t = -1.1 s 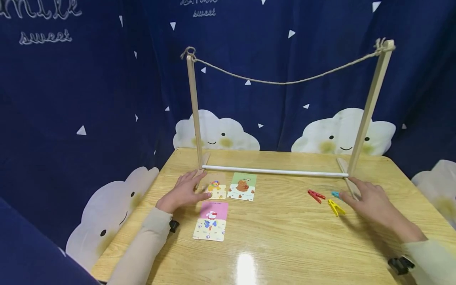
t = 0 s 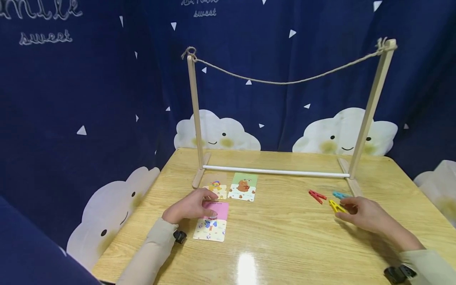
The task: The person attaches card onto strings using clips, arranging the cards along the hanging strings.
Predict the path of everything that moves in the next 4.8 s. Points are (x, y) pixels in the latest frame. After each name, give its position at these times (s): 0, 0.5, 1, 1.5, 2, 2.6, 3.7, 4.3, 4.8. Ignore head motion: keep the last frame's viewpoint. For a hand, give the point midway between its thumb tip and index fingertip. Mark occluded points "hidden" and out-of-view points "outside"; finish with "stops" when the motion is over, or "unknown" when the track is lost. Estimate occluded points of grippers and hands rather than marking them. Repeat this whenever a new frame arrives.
pink and yellow cartoon cat card: (212, 221) (212, 220) (212, 221) (210, 221) (211, 220) (210, 214) (214, 187) (217, 163) (216, 144)
yellow clothespin: (336, 207) (336, 207) (336, 207) (335, 206) (331, 200) (325, 184) (312, 147) (304, 127) (299, 110)
left hand: (219, 206) (216, 208) (214, 207) (213, 207) (212, 206) (209, 198) (213, 173) (217, 152) (216, 133)
right hand: (338, 208) (335, 212) (336, 212) (337, 210) (333, 204) (326, 188) (317, 151) (310, 129) (305, 108)

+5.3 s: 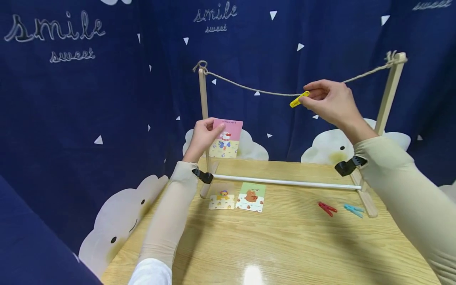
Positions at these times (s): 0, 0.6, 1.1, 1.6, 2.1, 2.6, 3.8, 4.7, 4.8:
pink and yellow cartoon cat card: (226, 138) (228, 129) (226, 121) (229, 116) (230, 115) (232, 118) (237, 116) stops
yellow clothespin: (299, 100) (285, 80) (271, 71) (261, 72) (254, 78) (250, 83) (243, 92) stops
left hand: (226, 126) (228, 114) (224, 104) (224, 99) (227, 97) (228, 100) (233, 98) stops
right hand: (304, 94) (290, 73) (276, 63) (266, 64) (259, 71) (254, 75) (246, 83) stops

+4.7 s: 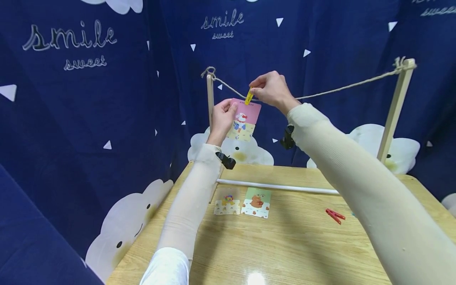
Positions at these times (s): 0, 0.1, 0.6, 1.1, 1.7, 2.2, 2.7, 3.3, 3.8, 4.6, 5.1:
left hand: (240, 102) (240, 102) (240, 104) (239, 105) (229, 116) (231, 142) (234, 168) (232, 186) (232, 191) stops
right hand: (253, 88) (253, 88) (253, 90) (256, 92) (277, 101) (302, 135) (329, 164) (339, 186) (335, 201) (336, 214) (336, 218)

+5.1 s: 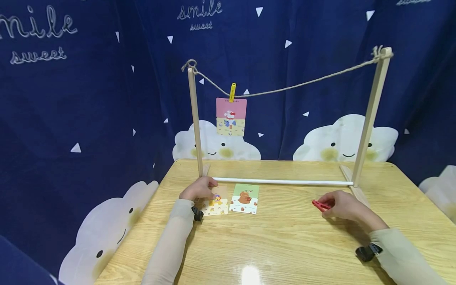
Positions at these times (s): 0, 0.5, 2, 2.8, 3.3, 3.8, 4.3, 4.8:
red clothespin: (321, 206) (321, 206) (318, 202) (317, 198) (317, 194) (316, 193) stops
left hand: (219, 191) (219, 191) (219, 189) (219, 186) (217, 184) (218, 183) stops
right hand: (322, 210) (322, 209) (318, 204) (317, 202) (317, 198) (316, 196) stops

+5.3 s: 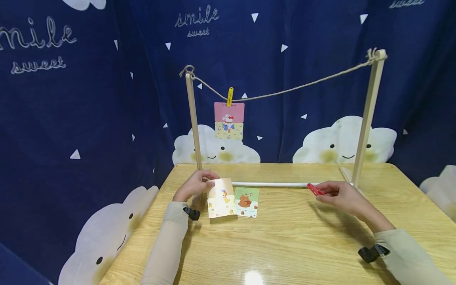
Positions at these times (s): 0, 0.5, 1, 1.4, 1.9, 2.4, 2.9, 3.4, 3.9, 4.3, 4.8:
peach and yellow cartoon lion card: (221, 197) (223, 196) (224, 195) (225, 195) (227, 194) (227, 193) (228, 193) (230, 192) stops
left hand: (218, 181) (219, 179) (220, 178) (222, 178) (222, 177) (223, 175) (224, 175) stops

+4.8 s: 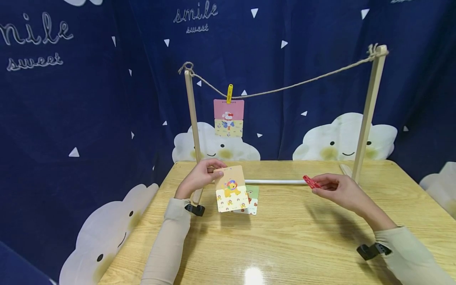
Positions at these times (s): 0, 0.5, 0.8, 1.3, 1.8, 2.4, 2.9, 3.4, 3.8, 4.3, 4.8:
peach and yellow cartoon lion card: (232, 188) (232, 188) (233, 188) (233, 187) (233, 186) (234, 184) (236, 185) (236, 184) (238, 185) (240, 180) (245, 173)
left hand: (227, 171) (227, 170) (228, 170) (228, 170) (228, 169) (229, 168) (230, 167) (230, 167) (231, 167) (233, 163) (237, 156)

